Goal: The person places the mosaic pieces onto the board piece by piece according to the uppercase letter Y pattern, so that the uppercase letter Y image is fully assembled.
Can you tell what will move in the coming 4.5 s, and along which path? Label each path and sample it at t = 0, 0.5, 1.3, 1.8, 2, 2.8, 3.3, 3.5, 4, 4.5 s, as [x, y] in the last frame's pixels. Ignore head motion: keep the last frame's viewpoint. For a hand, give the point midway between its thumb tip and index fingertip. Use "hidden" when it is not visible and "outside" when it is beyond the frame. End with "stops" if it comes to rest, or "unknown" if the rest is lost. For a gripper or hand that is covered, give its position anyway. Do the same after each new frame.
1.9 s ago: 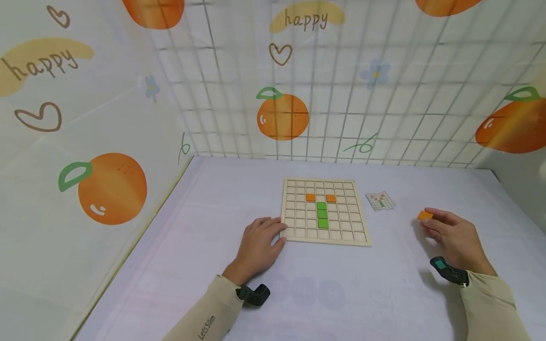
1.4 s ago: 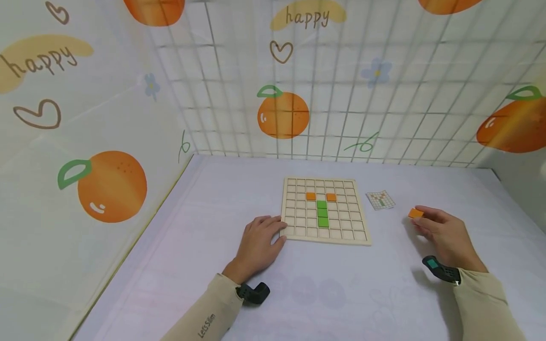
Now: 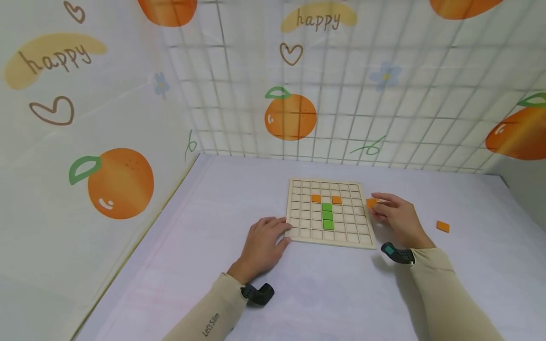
orange square mosaic tile: [371, 203] [361, 196] [352, 190] [348, 191] stops
right hand: [372, 199] [361, 193] [351, 189] stops

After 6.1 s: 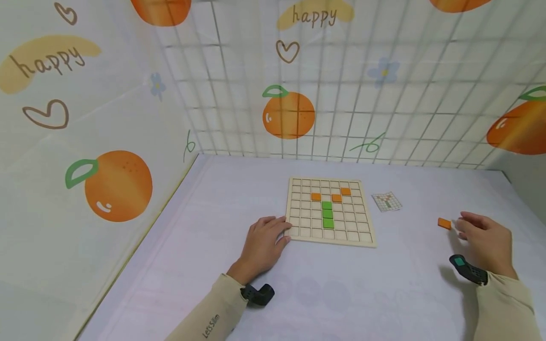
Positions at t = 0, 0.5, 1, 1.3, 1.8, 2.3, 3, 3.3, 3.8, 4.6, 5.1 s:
orange square mosaic tile: [444, 224] [443, 223] [443, 222] [443, 222] [440, 218] [441, 215] [425, 208] [409, 204] [391, 201] [343, 190] [327, 187]
right hand: [456, 215] [446, 221] [443, 224] [443, 223] [442, 218] [442, 213] [420, 205] [407, 202] [389, 199] [343, 189] [325, 187]

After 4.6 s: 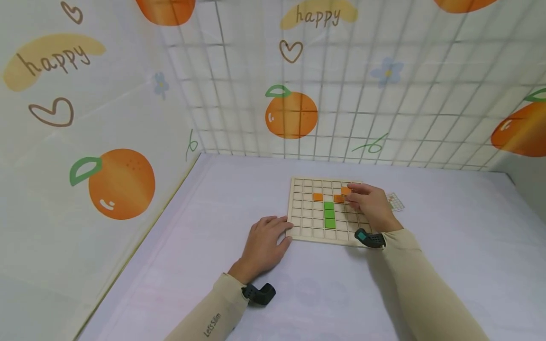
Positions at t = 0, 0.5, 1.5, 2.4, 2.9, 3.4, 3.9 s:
orange square mosaic tile: [346, 190] [329, 187] [309, 188] stops
right hand: [345, 189] [327, 187] [307, 187] stops

